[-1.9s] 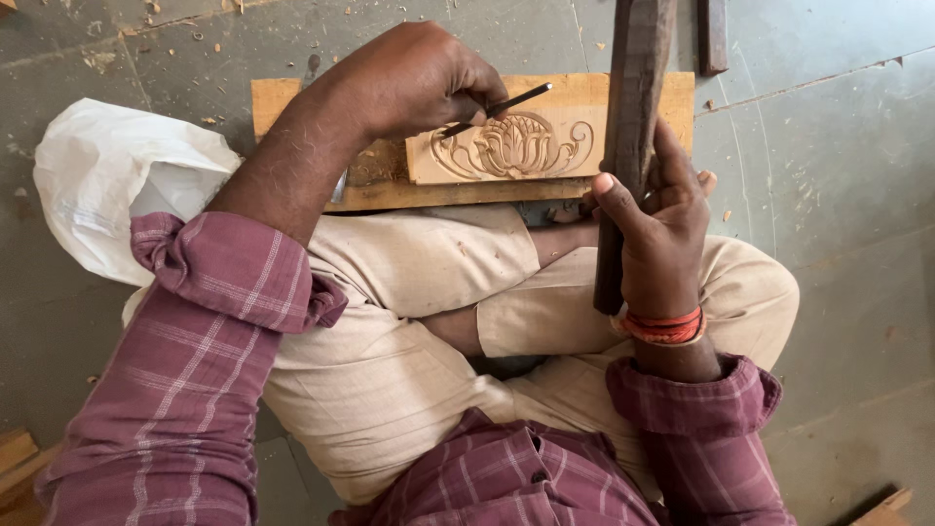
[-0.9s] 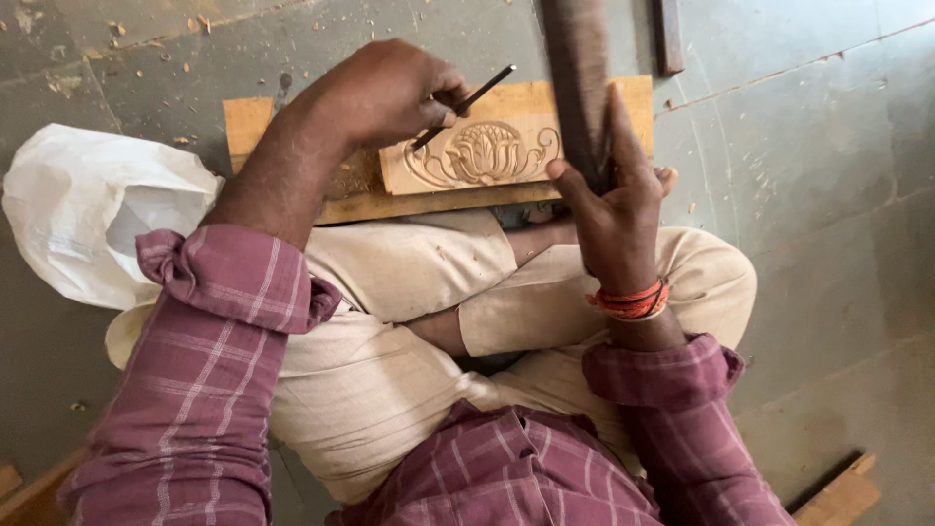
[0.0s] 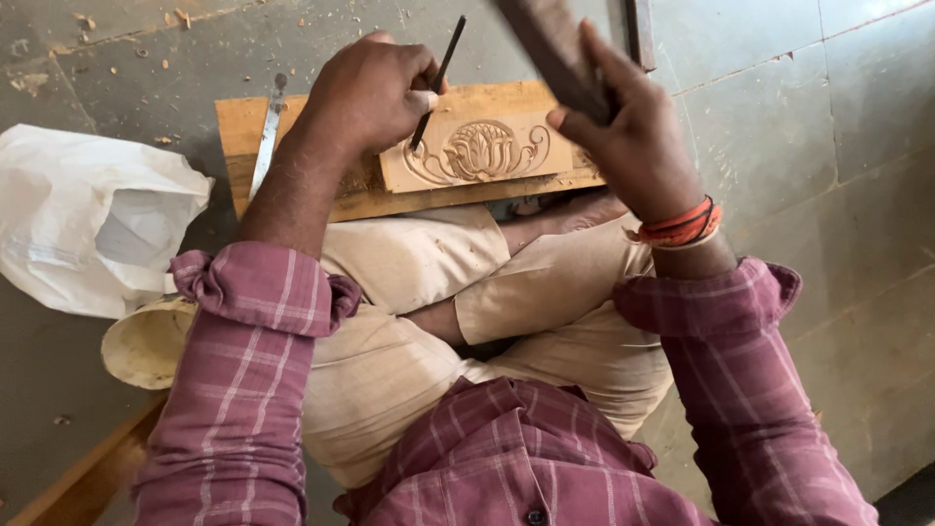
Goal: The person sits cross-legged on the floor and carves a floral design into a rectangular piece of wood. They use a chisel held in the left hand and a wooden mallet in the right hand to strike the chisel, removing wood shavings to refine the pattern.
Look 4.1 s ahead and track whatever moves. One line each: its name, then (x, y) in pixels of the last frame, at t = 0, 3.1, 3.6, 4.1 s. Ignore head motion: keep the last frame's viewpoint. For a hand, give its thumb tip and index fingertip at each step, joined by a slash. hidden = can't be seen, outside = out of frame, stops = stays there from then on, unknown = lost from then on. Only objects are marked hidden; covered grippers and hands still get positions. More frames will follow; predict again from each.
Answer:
dark wooden mallet stick: (552, 51) (375, 15) (363, 39) (324, 48)
narrow dark metal chisel: (438, 83) (356, 77) (362, 94) (347, 99)
left hand: (429, 98)/(428, 86) (373, 93)/(359, 94) (368, 96)/(352, 101) (371, 102)/(354, 110)
right hand: (547, 115)/(587, 16) (423, 38)/(415, 18) (420, 39)/(395, 18) (413, 44)/(348, 5)

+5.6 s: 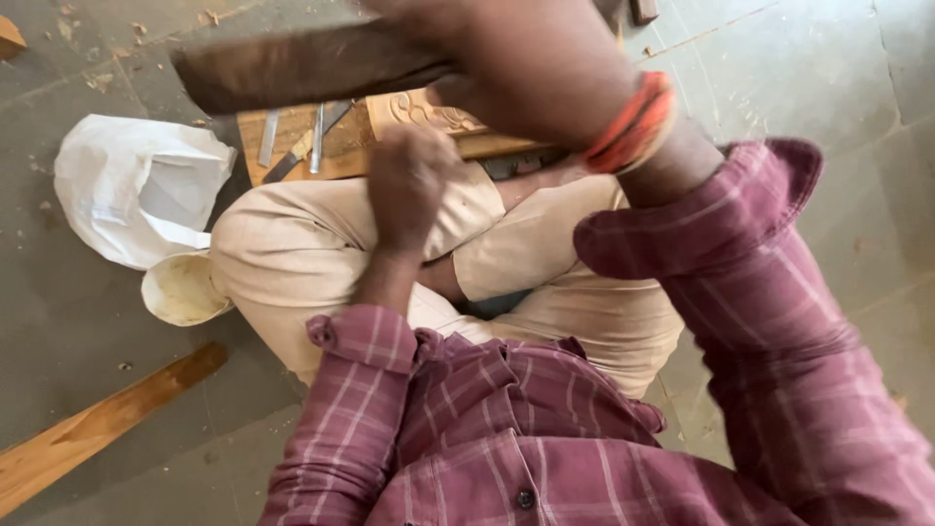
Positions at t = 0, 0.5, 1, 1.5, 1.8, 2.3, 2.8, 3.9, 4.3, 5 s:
dark wooden mallet stick: (373, 58) (695, 62) (750, 59) (682, 92) (663, 72) (633, 57) (586, 30) outside outside outside
narrow dark metal chisel: hidden (506, 215) (301, 11) (310, 96) (303, 90) (283, 72) (277, 122) stops
wider-tipped steel chisel: (317, 139) (317, 139) (317, 139) (317, 139) (317, 139) (322, 77) (364, 28) (332, 32) (340, 43) (344, 39)
left hand: (441, 146)/(429, 142) (502, 193)/(473, 147) (299, 49)/(282, 13) (299, 126)/(286, 114) (316, 118)/(289, 115) (321, 124)/(294, 109) (369, 54)/(357, 53) (371, 59)/(352, 59) (373, 61)/(355, 59) (381, 60)/(367, 55)
right hand: (441, 88)/(408, 30) (713, 21)/(679, 47) (728, 79)/(717, 71) (665, 99)/(662, 90) (653, 97)/(643, 78) (626, 92)/(616, 64) (573, 117)/outside outside outside outside

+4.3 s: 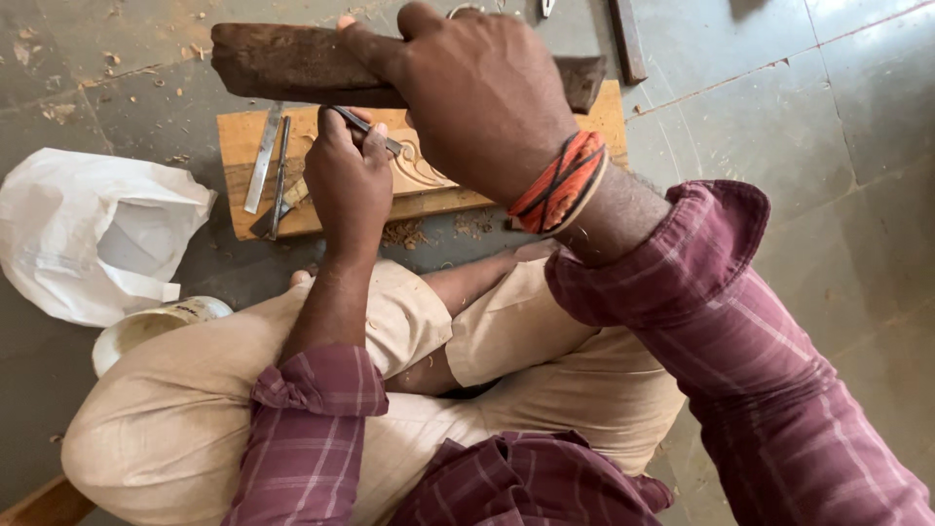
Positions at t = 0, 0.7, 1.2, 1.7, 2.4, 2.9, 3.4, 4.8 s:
dark wooden mallet stick: (373, 70) (391, 66) (432, 61) (409, 71) (500, 73) (563, 74) hidden (390, 102)
wider-tipped steel chisel: (365, 127) (371, 125) (345, 113) (366, 109) (378, 114) (389, 137) (370, 133) (360, 149)
left hand: (382, 124)/(366, 122) (391, 125)/(378, 120) (363, 125)/(347, 111) (379, 122)/(366, 107) (386, 126)/(374, 110) (401, 160)/(397, 148) (380, 138)/(373, 129) (378, 142)/(371, 134)
right hand: (414, 74)/(347, 12) (441, 82)/(383, 16) (456, 117)/(450, 20) (438, 109)/(428, 46) unknown

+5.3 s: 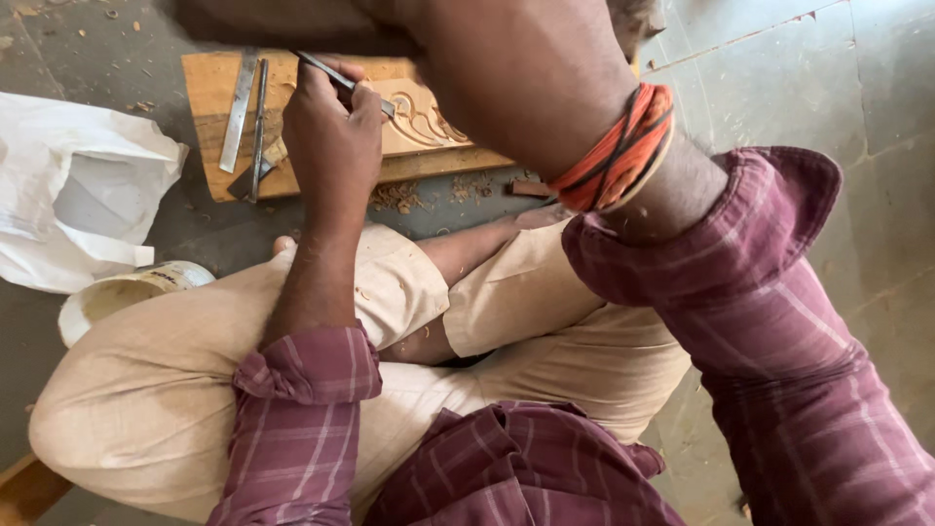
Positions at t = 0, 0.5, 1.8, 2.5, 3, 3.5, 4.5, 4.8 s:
dark wooden mallet stick: (386, 33) (381, 41) (388, 30) (367, 36) (331, 50) (611, 121) (598, 156) (615, 126)
wider-tipped steel chisel: (345, 82) (358, 95) (330, 79) (339, 88) (302, 85) (511, 145) (434, 138) (478, 138)
left hand: (364, 85)/(357, 79) (368, 88)/(359, 86) (361, 90)/(356, 79) (361, 94)/(357, 86) (344, 92)/(343, 88) (489, 156)/(494, 147) (528, 146)/(518, 139) (527, 141)/(513, 147)

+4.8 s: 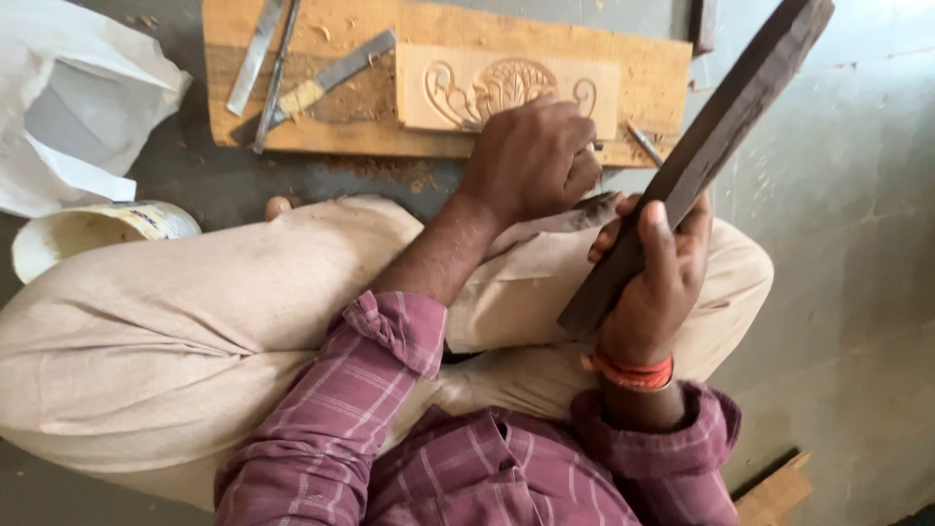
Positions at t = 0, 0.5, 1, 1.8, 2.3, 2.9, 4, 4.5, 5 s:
dark wooden mallet stick: (697, 161) (658, 170) (634, 183) (604, 176) (636, 173) (651, 181) (607, 190) (606, 190) (585, 188)
wider-tipped steel chisel: (529, 136) (526, 137) (526, 140) (511, 142) (522, 144) (471, 126) (458, 123) (460, 115) (450, 115)
left hand: (583, 151)/(564, 153) (585, 153)/(569, 149) (578, 151)/(572, 138) (564, 165)/(566, 143) (577, 167)/(574, 153) (573, 163)/(568, 146) (563, 160)/(558, 144) (559, 155)/(551, 147) (554, 159)/(552, 145)
right hand: (658, 208)/(678, 161) (611, 223)/(645, 171) (602, 223)/(640, 179) (579, 231)/(620, 182) (604, 223)/(632, 175) (609, 232)/(647, 188) (568, 236)/(623, 189) (564, 236)/(619, 188) (555, 239)/(609, 191)

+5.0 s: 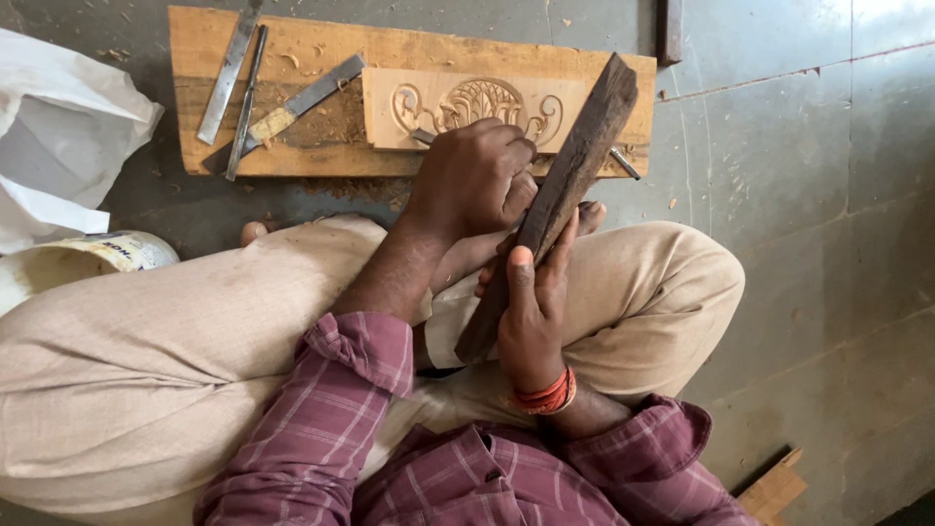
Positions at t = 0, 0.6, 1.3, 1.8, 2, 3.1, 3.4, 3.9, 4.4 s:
dark wooden mallet stick: (557, 202) (555, 200) (597, 195) (560, 191) (575, 198) (548, 199) (543, 203) (542, 202) (889, 194)
left hand: (526, 175)/(524, 162) (524, 177)/(513, 171) (532, 178)/(520, 175) (525, 171)/(513, 172) (525, 171)/(512, 172) (515, 177)/(495, 180) (512, 180)/(491, 185) (496, 184)/(497, 164) (479, 205)/(476, 163)
right hand: (529, 252)/(580, 204) (522, 260)/(577, 208) (553, 255)/(609, 207) (530, 257)/(587, 204) (530, 256)/(590, 205) (513, 265)/(572, 212) (510, 265)/(569, 212) (499, 265)/(567, 211) (638, 246)/(729, 177)

